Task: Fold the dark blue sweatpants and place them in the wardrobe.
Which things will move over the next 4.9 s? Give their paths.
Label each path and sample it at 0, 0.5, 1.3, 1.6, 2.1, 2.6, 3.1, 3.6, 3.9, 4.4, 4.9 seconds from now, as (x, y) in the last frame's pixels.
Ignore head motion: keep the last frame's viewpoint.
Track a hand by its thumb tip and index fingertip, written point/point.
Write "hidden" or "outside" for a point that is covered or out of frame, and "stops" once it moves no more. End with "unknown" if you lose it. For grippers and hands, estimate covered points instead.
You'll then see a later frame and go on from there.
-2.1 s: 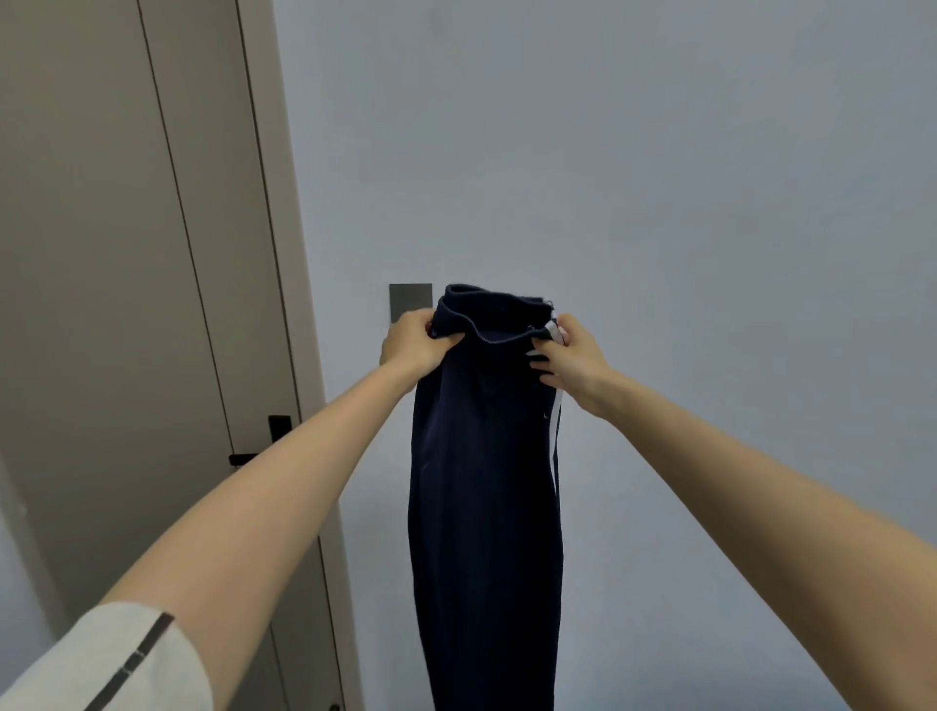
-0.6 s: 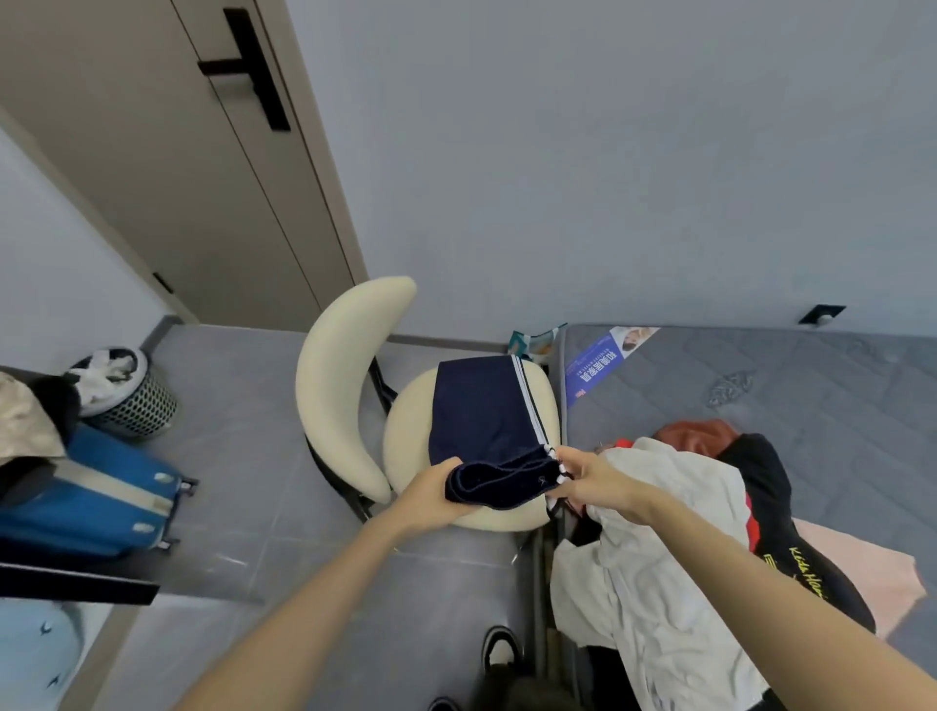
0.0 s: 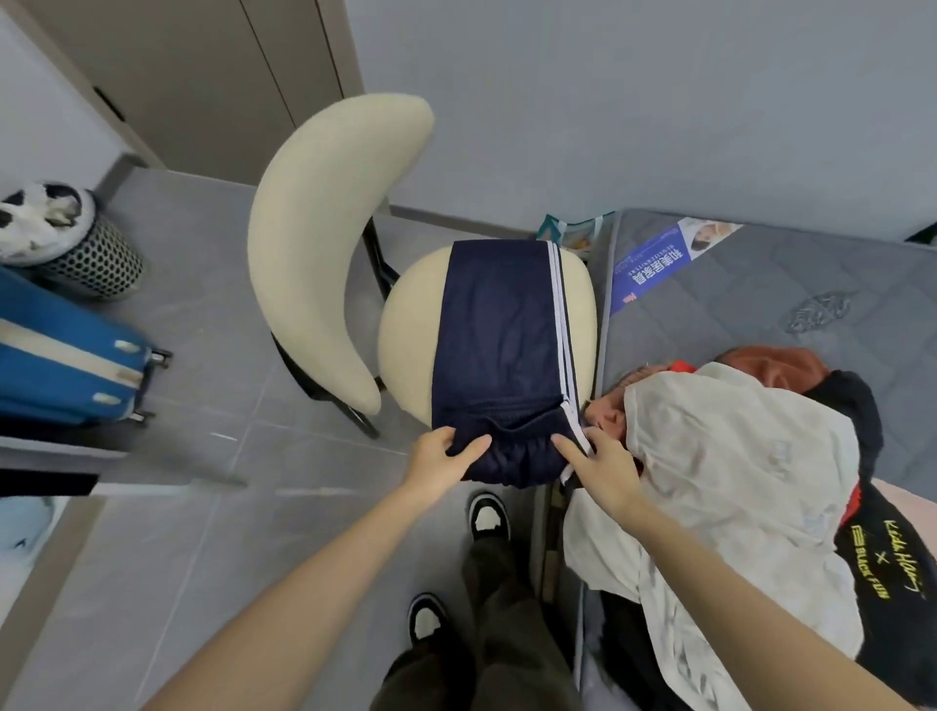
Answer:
dark blue sweatpants: (505, 359) (503, 337) (502, 350) (502, 353) (498, 359) (501, 343) (503, 335) (501, 334) (501, 337) (500, 334) (500, 326)
left hand: (487, 438)/(475, 447) (472, 384)/(467, 368) (484, 480)/(486, 412) (463, 441)/(485, 413) (459, 449)/(470, 457) (446, 350)/(442, 365) (444, 337)/(431, 334) (488, 390)/(471, 355) (480, 442)/(472, 386) (461, 424)/(475, 387) (461, 375)/(458, 374)
right hand: (552, 437)/(562, 452) (541, 381)/(539, 379) (540, 479)/(533, 413) (560, 456)/(537, 418) (558, 474)/(544, 457) (553, 357)/(562, 359) (561, 356)/(569, 337) (506, 406)/(518, 366) (520, 467)/(512, 396) (528, 438)/(511, 397) (535, 392)/(536, 374)

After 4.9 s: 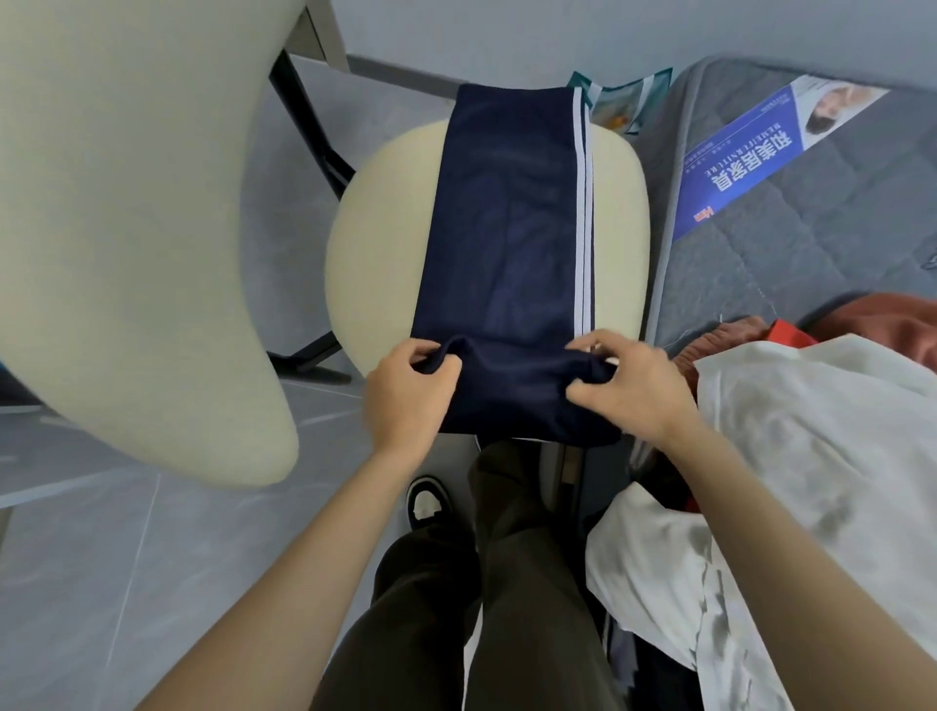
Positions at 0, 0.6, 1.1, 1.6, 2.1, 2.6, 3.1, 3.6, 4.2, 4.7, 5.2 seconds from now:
dark blue sweatpants: (512, 271) (516, 230) (513, 237) (513, 234) (516, 330) (529, 268) (529, 268) (517, 288) (531, 541) outside hidden
left hand: (449, 352)/(444, 348) (467, 231)/(440, 194) (488, 294)/(456, 251) (453, 350)/(484, 293) (474, 384)/(468, 378) (474, 202)/(437, 174) (501, 242)/(440, 238) (473, 261)/(433, 261) (462, 508)/(416, 467) outside unknown
right hand: (567, 382)/(568, 349) (583, 246)/(609, 219) (550, 300)/(557, 246) (549, 366)/(532, 304) (543, 380)/(546, 383) (584, 215)/(600, 182) (548, 248)/(640, 219) (550, 251)/(617, 203) (593, 508)/(691, 414) outside unknown

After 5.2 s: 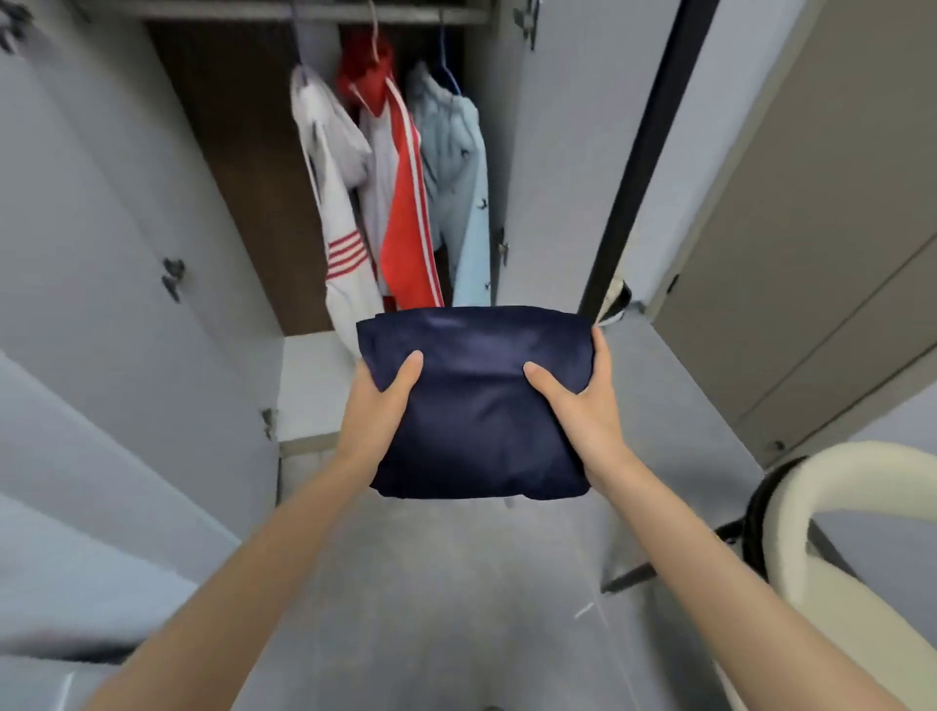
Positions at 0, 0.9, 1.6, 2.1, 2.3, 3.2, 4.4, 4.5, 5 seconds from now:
dark blue sweatpants: (477, 402) outside outside outside outside outside outside stops
left hand: (418, 350)/(406, 338) outside outside outside outside outside outside outside (351, 33)/outside
right hand: (530, 359)/(593, 318) outside outside outside outside outside outside outside (466, 50)/(453, 31)

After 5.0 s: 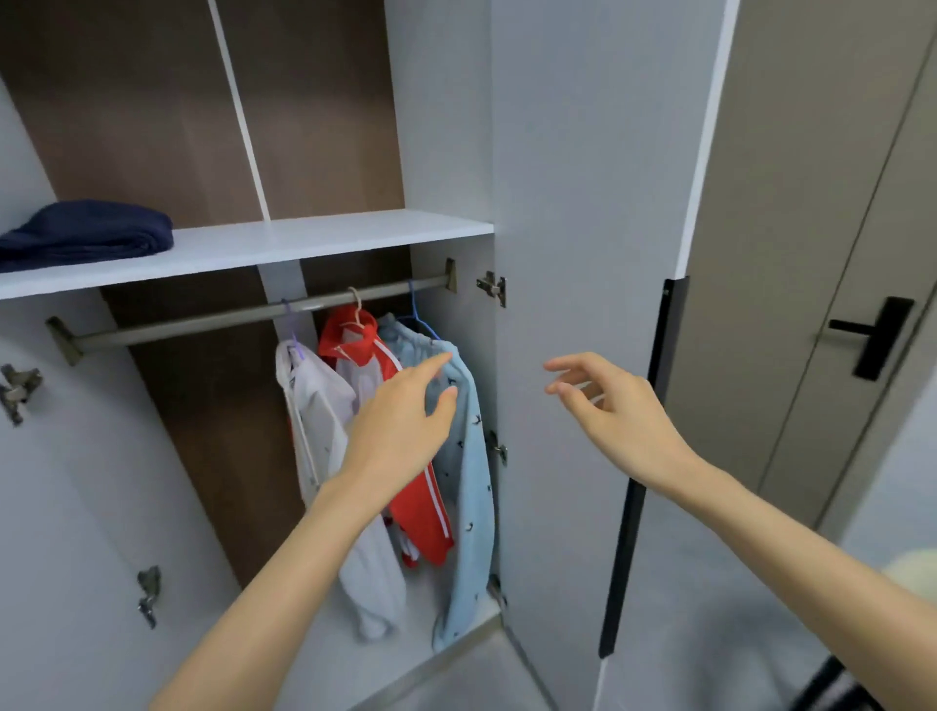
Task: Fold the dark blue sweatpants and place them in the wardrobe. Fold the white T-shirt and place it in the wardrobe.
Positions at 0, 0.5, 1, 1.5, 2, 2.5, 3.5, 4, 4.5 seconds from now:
left hand: (451, 382)/(448, 341) (610, 558)/(616, 503) outside outside outside outside outside outside unknown
right hand: (561, 384)/(541, 369) (767, 637)/(738, 599) outside unknown

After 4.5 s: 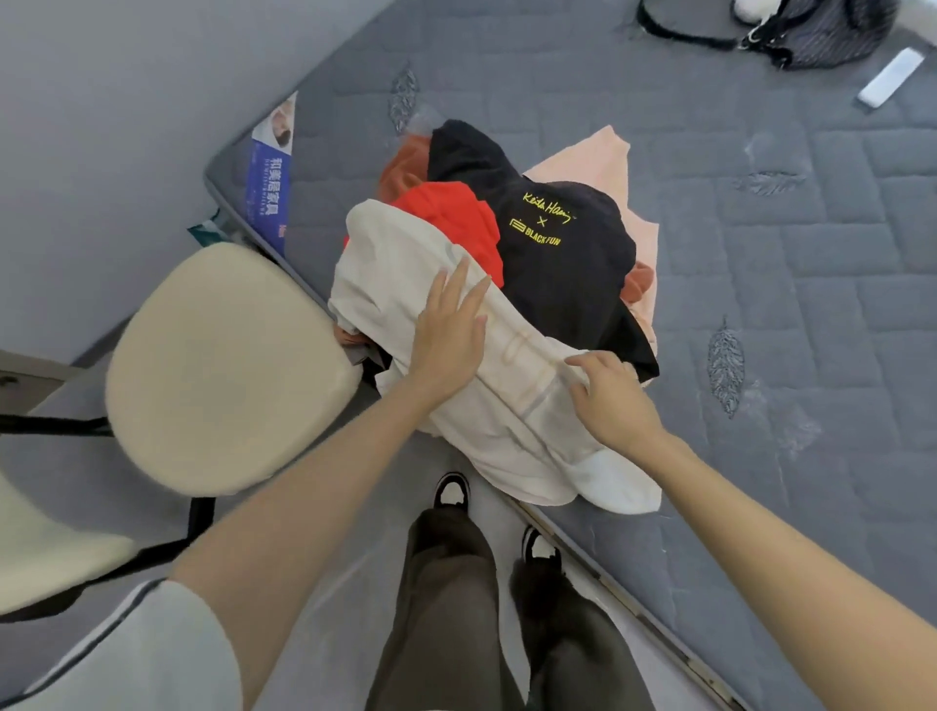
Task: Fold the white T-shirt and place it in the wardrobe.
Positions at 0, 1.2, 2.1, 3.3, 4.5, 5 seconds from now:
white printed T-shirt: (490, 374) (574, 291) (573, 362) (579, 421) outside outside
left hand: (477, 309)/(484, 272) (562, 201)/(576, 192) (574, 282)/(579, 281) (467, 492)/(503, 486) outside outside
right hand: (577, 377)/(570, 356) (699, 257)/(723, 227) (612, 353)/(615, 337) (564, 427)/(565, 411) outside outside

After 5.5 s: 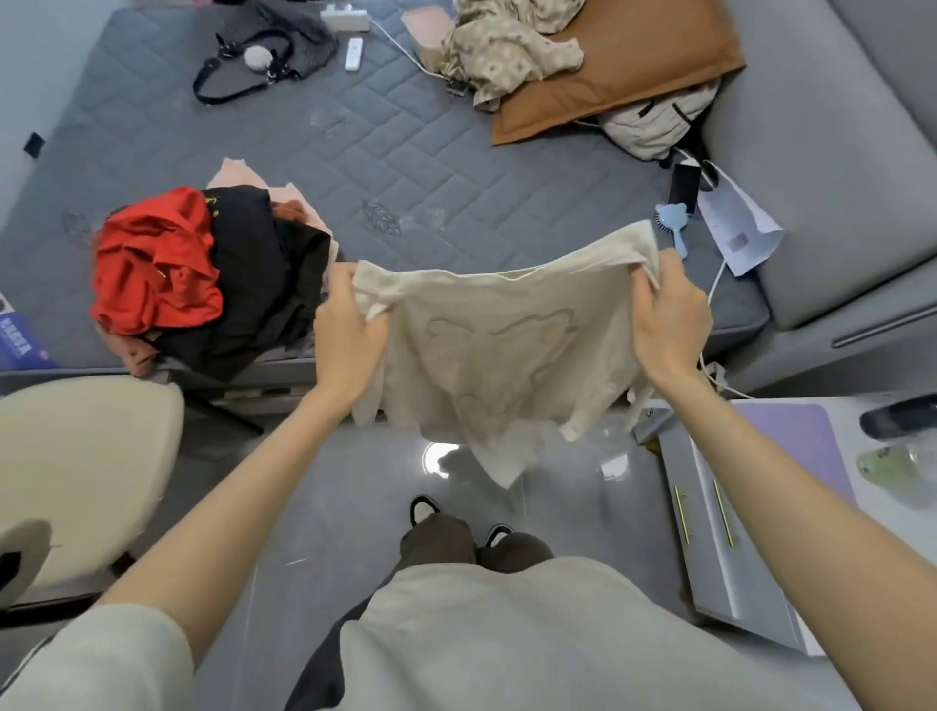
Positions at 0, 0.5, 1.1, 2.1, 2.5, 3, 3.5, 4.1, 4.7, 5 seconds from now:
white printed T-shirt: (501, 352) (514, 397) (445, 299) (480, 185) (484, 221) (477, 249) (462, 245) (430, 222) (473, 243) (473, 246)
left hand: (381, 301)/(369, 288) (390, 306)/(367, 330) (349, 227)/(333, 241) (393, 114)/(396, 117) (407, 192)/(396, 179) (384, 241)/(374, 256) (394, 232)/(398, 239) (349, 232)/(343, 228) (430, 259)/(413, 242) (405, 280)/(414, 269)
right hand: (643, 268)/(653, 287) (630, 316)/(662, 340) (550, 246)/(590, 258) (578, 118)/(567, 122) (544, 181)/(546, 178) (467, 202)/(460, 202) (395, 207)/(396, 202) (369, 189)/(358, 186) (437, 216)/(436, 209) (461, 215)/(451, 213)

